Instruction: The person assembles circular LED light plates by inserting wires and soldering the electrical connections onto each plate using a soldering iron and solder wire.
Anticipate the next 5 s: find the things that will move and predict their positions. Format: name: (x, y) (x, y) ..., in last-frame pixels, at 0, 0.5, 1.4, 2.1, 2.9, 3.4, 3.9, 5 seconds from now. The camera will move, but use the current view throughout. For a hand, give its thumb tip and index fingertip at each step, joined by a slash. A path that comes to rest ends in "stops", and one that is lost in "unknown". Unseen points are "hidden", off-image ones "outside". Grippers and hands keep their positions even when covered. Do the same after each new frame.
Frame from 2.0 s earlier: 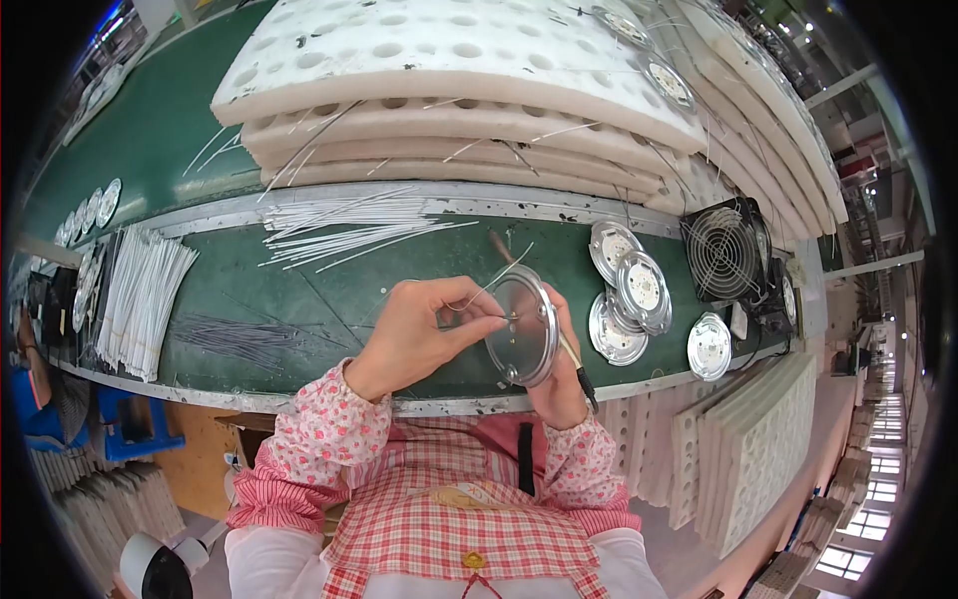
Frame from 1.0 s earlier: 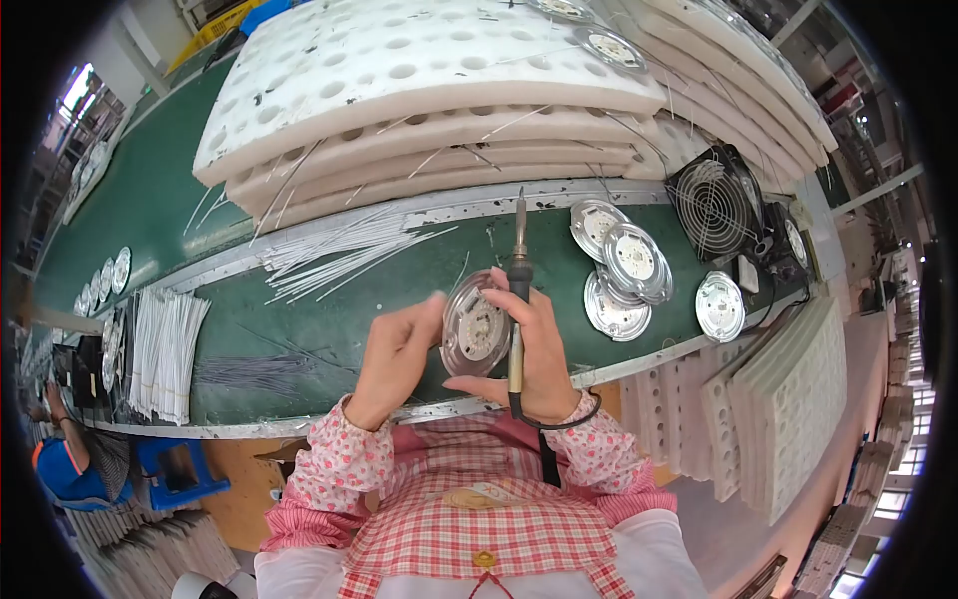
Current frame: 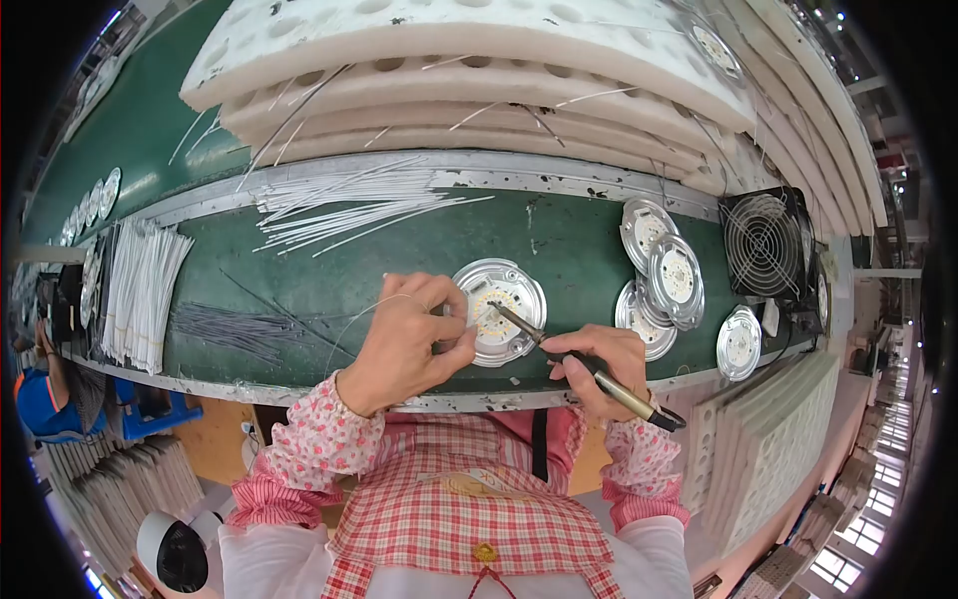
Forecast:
soldering iron: (587, 367) (591, 341) (595, 356) (546, 355) (664, 351) (610, 323) (581, 336) (573, 356)
thin solder wire: (386, 299) (395, 304) (397, 332) (346, 237) (417, 255) (465, 268) (462, 298) (419, 283)
round LED light plate: (495, 311) (495, 311) (495, 311) (505, 350) (626, 314) (566, 302) (549, 336) (509, 321)
white lead wire: hidden hidden hidden hidden hidden (417, 324) (402, 339) (369, 312)
black lead wire: (317, 332) (317, 332) (317, 332) (402, 410) (588, 286) (556, 251) hidden hidden
left hand: (465, 340)/(452, 343) (477, 337)/(466, 339) (448, 339)/(486, 306) (418, 240)/(419, 222) (481, 240)/(485, 226) (540, 305)/(538, 290) (524, 329)/(533, 319) (485, 324)/(473, 328)
right hand: (564, 361)/(550, 341) (572, 341)/(557, 323) (574, 347)/(563, 325) (494, 396)/(542, 317) (639, 333)/(661, 318) (574, 319)/(601, 300) (516, 363)/(566, 319) (537, 362)/(560, 327)

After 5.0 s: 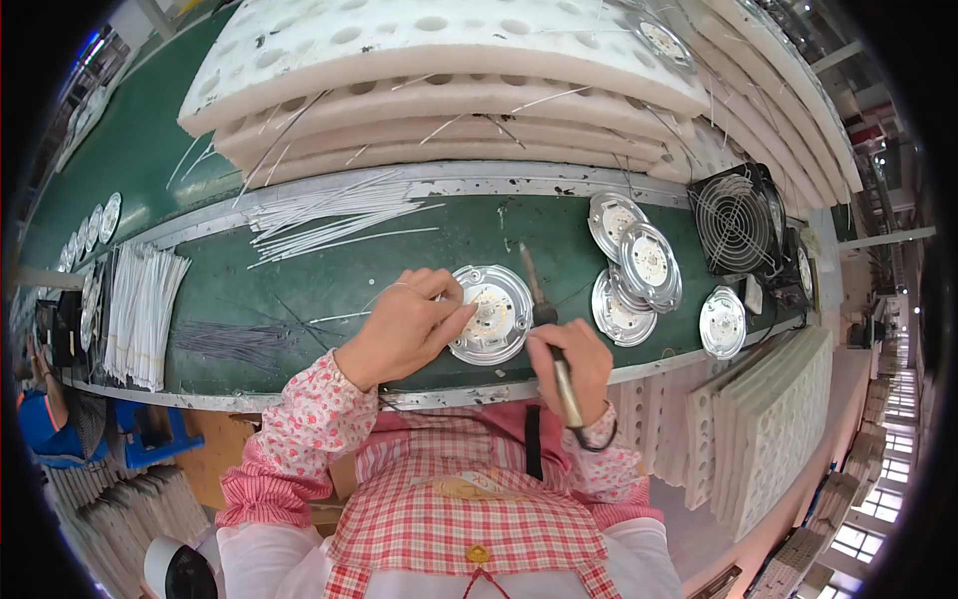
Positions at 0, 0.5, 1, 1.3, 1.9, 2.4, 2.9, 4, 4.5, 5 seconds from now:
soldering iron: (551, 341) (571, 363) (570, 362) (636, 377) (665, 323) (551, 328) (548, 328) (555, 343) (528, 334) (573, 377)
thin solder wire: (401, 285) (405, 283) (395, 312) (387, 321) (357, 348) (334, 369) (396, 303) (482, 320) (438, 314) (399, 308)
round LED light plate: (488, 314) (488, 314) (488, 314) (487, 314) (494, 212) stops
round LED light plate: (650, 267) (650, 267) (650, 267) (650, 267) (645, 279) (515, 330) (519, 340) (523, 346) (488, 333) (492, 329)
white lead wire: (356, 314) (356, 314) (356, 314) (358, 315) (396, 259) stops
black lead wire: hidden hidden hidden hidden (363, 397) (387, 400) (462, 333) (476, 338) hidden hidden
left hand: (465, 317)/(455, 323) (470, 323)/(453, 326) (448, 329)/(481, 302) (467, 363)/(485, 303) (400, 310)/(387, 293) (384, 413)/(384, 397) (491, 339)/(489, 327) (491, 341)/(496, 335) (506, 331)/(478, 326) (466, 334)/(453, 333)
right hand: (518, 351)/(535, 314) (552, 348)/(542, 338) (563, 341)/(546, 336) (618, 343)/(617, 324) (655, 313)/(660, 297) (495, 370)/(543, 305) (547, 377)/(539, 289) (528, 407)/(542, 300) (467, 381)/(511, 312) (557, 371)/(550, 354)

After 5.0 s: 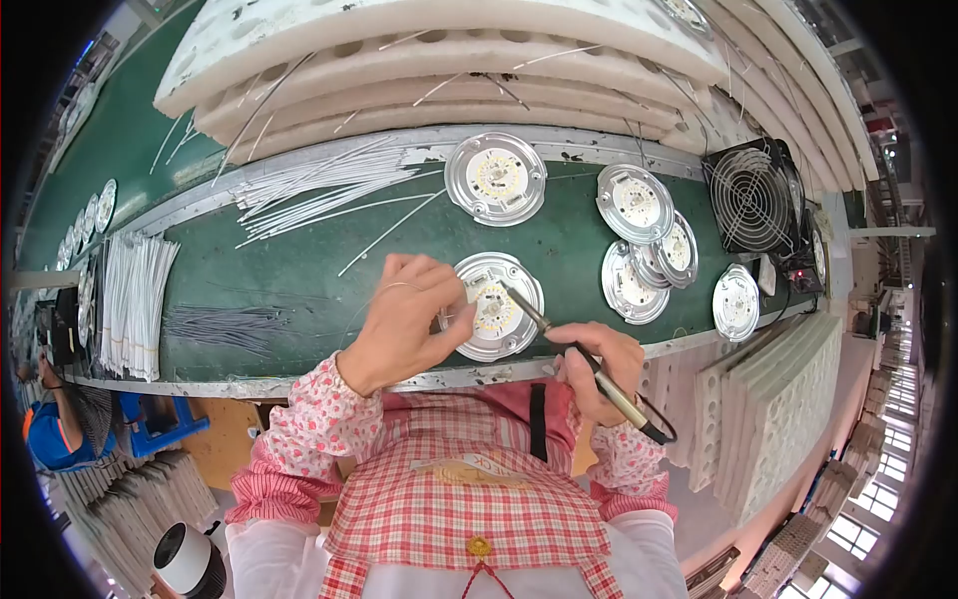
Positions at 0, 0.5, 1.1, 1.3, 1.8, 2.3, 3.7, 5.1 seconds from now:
soldering iron: (581, 359) (587, 354) (592, 337) (588, 340) (524, 295) (583, 365) (559, 280) (573, 365)
thin solder wire: (392, 285) (403, 280) (409, 286) (384, 315) (361, 228) (343, 137) hidden (407, 283)
round LED light plate: (493, 305) (493, 305) (493, 305) (493, 305) (486, 303) (538, 355) (515, 303) (571, 171)
white lead wire: hidden hidden hidden hidden hidden hidden (366, 340) (467, 218)
black lead wire: hidden hidden hidden hidden hidden (451, 366) (488, 221) (504, 215)
left hand: (465, 312)/(451, 310) (476, 315)/(467, 308) (474, 308)/(478, 300) (451, 326)/(486, 302) (453, 316)/(475, 288) (372, 161)/(370, 150) (498, 292)/(493, 286) (475, 308)/(467, 300)
right hand: (564, 352)/(556, 333) (571, 338)/(553, 330) (582, 321)/(559, 316) (580, 325)/(558, 320) (470, 357)/(512, 274) (553, 382)/(566, 343) (482, 355)/(546, 243) (559, 348)/(541, 337)

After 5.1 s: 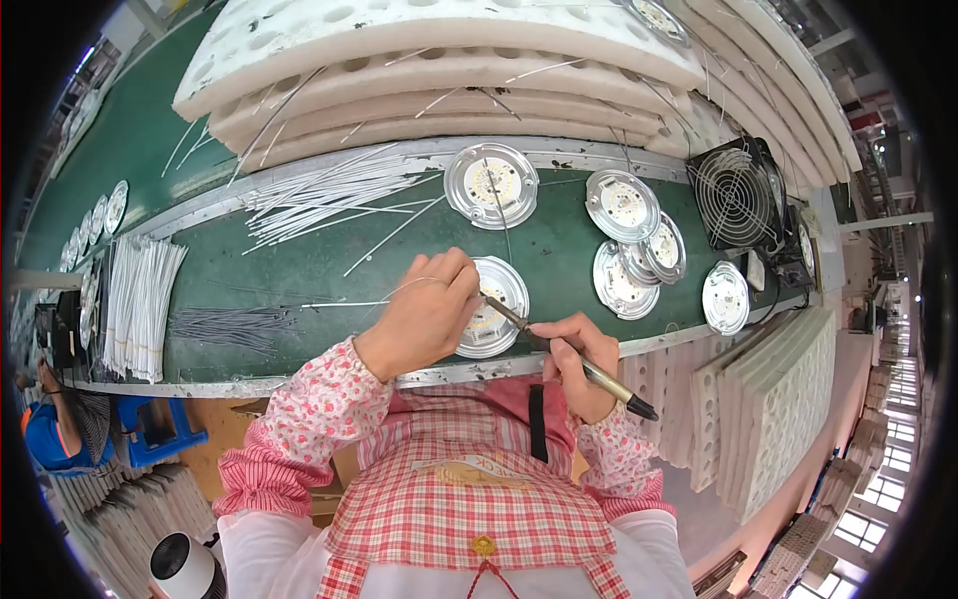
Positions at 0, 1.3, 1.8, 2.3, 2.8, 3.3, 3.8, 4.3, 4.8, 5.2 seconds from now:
soldering iron: (569, 355) (646, 210) (600, 324) (566, 298) (547, 305) (548, 335) (563, 350) (570, 325) (516, 298) (545, 372)
thin solder wire: (410, 282) (232, 296) (417, 276) (423, 270) (385, 280) (381, 287) (391, 309) (398, 310) (385, 348) (394, 315)
round LED light plate: (623, 205) (622, 205) (563, 298) (536, 301) (498, 310) (476, 307) (476, 307) (476, 307) (469, 308) (499, 355)
black lead wire: hidden hidden (480, 301) (482, 298) (424, 310) (375, 321) (334, 331) hidden hidden hidden
left hand: (475, 304)/(467, 296) (290, 299)/(298, 287) (503, 308)/(500, 292) (508, 304)/(512, 288) (492, 310)/(483, 304) (446, 293)/(435, 274) (456, 315)/(452, 303) (455, 313)/(462, 296) (440, 333)/(466, 302) (390, 214)/(389, 206)
right hand: (555, 339)/(537, 329) (594, 222)/(649, 179) (572, 352)/(597, 267) (560, 355)/(557, 254) (465, 361)/(534, 278) (510, 347)/(530, 312) (542, 343)/(527, 330) (556, 320)/(537, 317) (468, 355)/(501, 276) (516, 404)/(528, 353)

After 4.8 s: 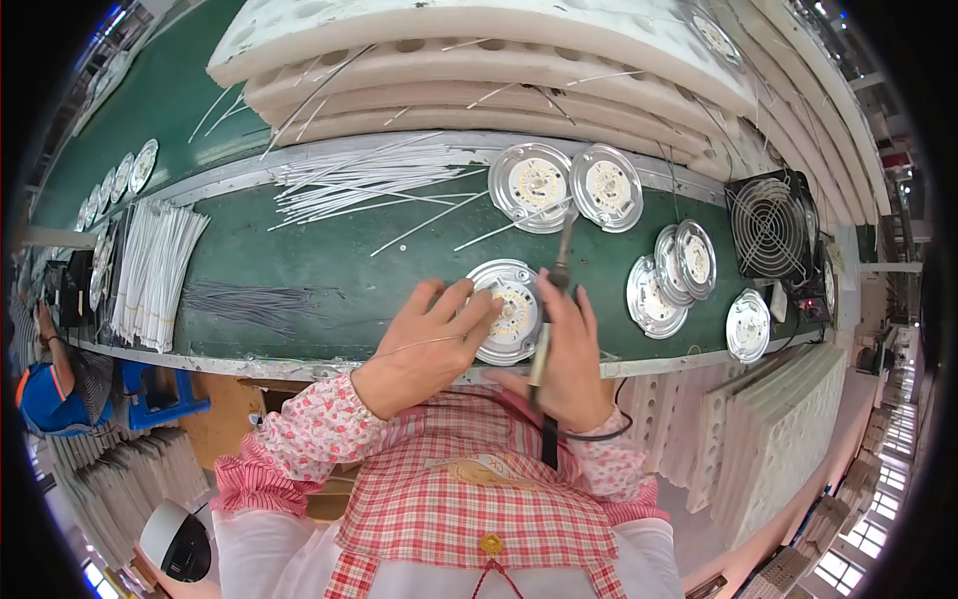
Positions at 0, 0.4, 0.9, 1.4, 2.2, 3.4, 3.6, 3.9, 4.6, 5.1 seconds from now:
soldering iron: (552, 307) (570, 383) (611, 331) (606, 334) (577, 292) (579, 375) (578, 373) (573, 370) (550, 303) (698, 286)
thin solder wire: (412, 343) (426, 312) (448, 266) (464, 290) (427, 277) (436, 278) (437, 278) (444, 278) (460, 277) (472, 277)
round LED light plate: (503, 311) (526, 362) (560, 286) (567, 295) (531, 297) (509, 306) (509, 306) (509, 306) (507, 299) (643, 201)
white lead wire: hidden hidden (448, 293) (451, 303) (384, 339) (383, 281) (383, 281) (383, 281) (370, 287) hidden
black lead wire: hidden hidden (445, 231) hidden hidden (555, 226) (555, 226) (555, 226) (555, 209) hidden
left hand: (470, 334)/(501, 305) (429, 205)/(430, 196) (527, 292)/(529, 280) (542, 309)/(548, 299) (524, 302)/(505, 289) (487, 305)/(487, 290) (490, 300)/(490, 286) (480, 311)/(495, 290) (468, 314)/(506, 289) (524, 305)/(514, 304)
right hand: (496, 359)/(541, 283) (536, 412)/(557, 363) (578, 317)/(597, 291) (573, 330)/(594, 299) (493, 337)/(580, 252) (560, 363)/(550, 346) (557, 362)/(548, 346) (561, 355)/(551, 339) (492, 350)/(542, 271) (661, 274)/(705, 248)

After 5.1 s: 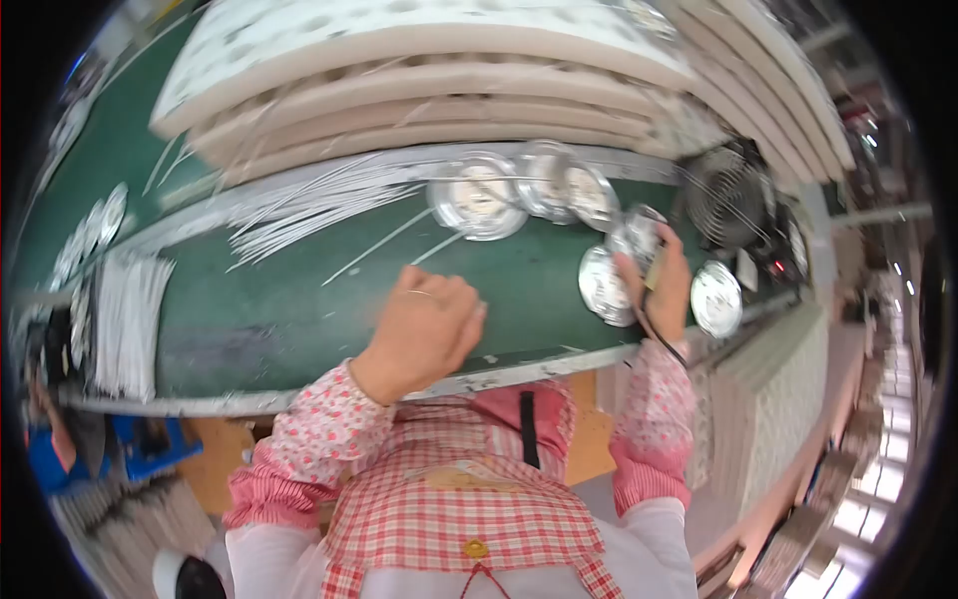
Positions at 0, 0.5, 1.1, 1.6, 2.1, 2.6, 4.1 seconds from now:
soldering iron: (656, 267) (641, 314) (523, 300) (546, 317) (533, 313) (531, 320) (550, 358)
thin solder wire: (419, 292) (229, 342) (261, 307) (364, 306) (369, 310) (365, 319) (335, 331)
round LED light plate: (645, 240) (629, 255) (484, 306) (516, 329) (507, 330) (484, 338) (459, 313)
black lead wire: hidden (276, 329) (323, 304) (449, 324) (449, 327) (427, 338) hidden
left hand: (474, 312)/(463, 313) (274, 334)/(271, 327) (346, 303)/(340, 294) (477, 333)/(478, 320) (476, 334)/(483, 318) (459, 337)/(460, 329) (435, 329)/(421, 344)
right hand: (616, 261)/(658, 228) (633, 312)/(633, 284) (467, 353)/(509, 268) (522, 399)/(536, 276) (523, 400)/(521, 276) (458, 402)/(504, 303) (524, 347)/(518, 334)

